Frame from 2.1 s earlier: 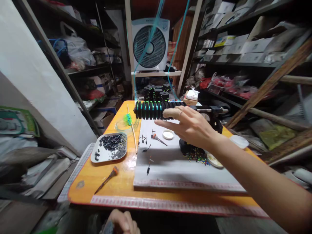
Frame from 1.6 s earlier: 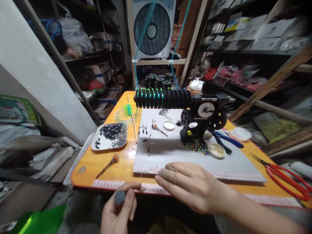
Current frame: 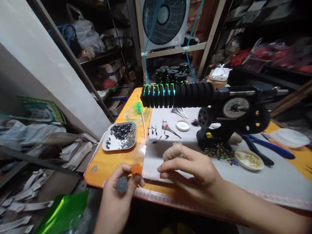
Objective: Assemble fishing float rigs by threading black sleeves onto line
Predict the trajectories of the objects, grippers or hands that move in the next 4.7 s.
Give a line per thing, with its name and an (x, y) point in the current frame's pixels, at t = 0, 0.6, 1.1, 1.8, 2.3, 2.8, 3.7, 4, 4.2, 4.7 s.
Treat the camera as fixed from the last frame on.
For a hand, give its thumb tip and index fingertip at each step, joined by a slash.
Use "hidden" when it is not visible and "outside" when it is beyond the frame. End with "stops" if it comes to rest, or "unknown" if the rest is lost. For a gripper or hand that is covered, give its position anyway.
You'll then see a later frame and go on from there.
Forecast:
grey bundle of float stoppers: (122, 185) (139, 185) (124, 196) (133, 190) (103, 180) (138, 174) (156, 179) (157, 179) (142, 177) (131, 175)
orange bundle of float stoppers: (136, 171) (150, 176) (132, 182) (139, 180) (113, 165) (119, 161) stops
left hand: (137, 168)/(136, 177) (160, 175)/(154, 172) (143, 181)/(144, 191) (151, 179)/(150, 181) (116, 168)/(115, 170) (145, 172)/(148, 173) (161, 180)/(154, 171) (162, 179)/(157, 175) (153, 175)/(154, 181) (144, 174)/(147, 189)
right hand: (165, 170)/(160, 173) (168, 177)/(164, 180) (166, 174)/(159, 177) (166, 184)/(159, 183) (176, 172)/(170, 176) (165, 171)/(163, 174) (165, 173)/(161, 175) (167, 176)/(165, 180) (165, 173)/(162, 177) (163, 175)/(159, 178)

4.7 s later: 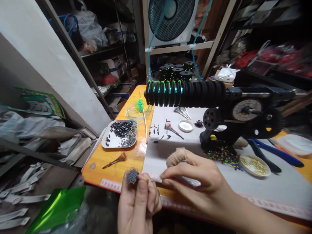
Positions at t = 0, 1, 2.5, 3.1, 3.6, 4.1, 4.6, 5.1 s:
grey bundle of float stoppers: (132, 177) (119, 197) (119, 138) (137, 177) (138, 177) (143, 175) (145, 180) (142, 175)
left hand: (145, 177)/(148, 192) (128, 191)/(137, 201) (132, 141)/(132, 141) (159, 175)/(153, 181) (163, 175)/(155, 181) (174, 179)/(160, 172) (170, 175)/(164, 177) unknown
right hand: (166, 178)/(161, 181) (173, 184)/(164, 184) (172, 171)/(168, 179) (170, 187)/(177, 193) (170, 184)/(177, 191) (172, 176)/(167, 179) (175, 183)/(174, 181) (191, 145)/(174, 135)

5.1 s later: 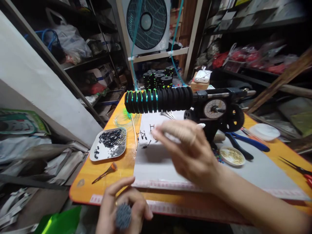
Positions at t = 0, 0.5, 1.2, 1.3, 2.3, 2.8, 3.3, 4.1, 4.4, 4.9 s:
grey bundle of float stoppers: (127, 184) (126, 181) (143, 183) (145, 184) (124, 196) (124, 195) (125, 194) (98, 146) (117, 148) (99, 166)
right hand: (168, 148)/(150, 141) (153, 182)/(148, 184) (151, 177)/(149, 181) (152, 177)/(150, 183) (153, 174)/(150, 184) (151, 175)/(149, 184) (151, 182)/(147, 190) (155, 177)/(149, 187) (156, 165)/(153, 171) (157, 167)/(153, 173)

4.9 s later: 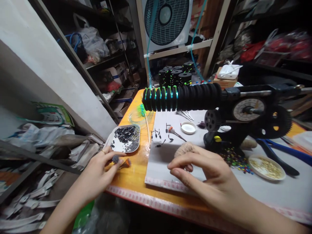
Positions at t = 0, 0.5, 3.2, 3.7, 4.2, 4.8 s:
grey bundle of float stoppers: (115, 159) (133, 186) (107, 179) (157, 180) (143, 180) (140, 181)
orange bundle of float stoppers: (124, 162) (149, 179) (129, 167) stops
left hand: (123, 159)/(126, 158) (150, 178)/(147, 186) (120, 174)/(121, 171) (165, 180)/(164, 180) (156, 181)/(157, 184) (150, 182)/(157, 197)
right hand: (174, 168)/(170, 173) (165, 179)/(163, 184) (170, 172)/(169, 178) (167, 175)/(163, 177) (168, 177)/(165, 182) (166, 177)/(164, 183)

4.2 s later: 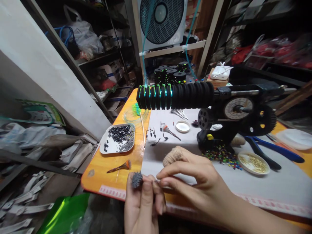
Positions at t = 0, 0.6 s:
left hand: (150, 180)/(151, 183) (144, 182)/(150, 197)

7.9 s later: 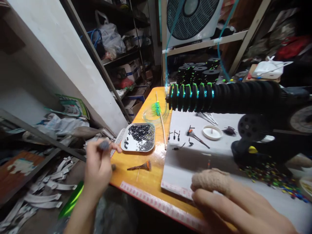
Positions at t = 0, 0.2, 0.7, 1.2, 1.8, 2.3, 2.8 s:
grey bundle of float stoppers: (103, 146) (122, 134) (130, 138) (154, 188) (157, 190) (157, 193) (152, 201)
small black sleeve: hidden hidden hidden (178, 197) (184, 201) (188, 202) (188, 198)
left hand: (114, 144)/(114, 146) (127, 139)/(125, 139) (148, 147)/(144, 147) (179, 193)/(174, 192) (186, 197)/(180, 196) (192, 199)/(183, 197) (191, 197)/(179, 197)
right hand: (208, 200)/(193, 202) (202, 190)/(193, 197) (208, 188)/(200, 198) (214, 210)/(223, 228) (214, 208)/(224, 227) (213, 205)/(223, 221) (200, 206)/(188, 193)

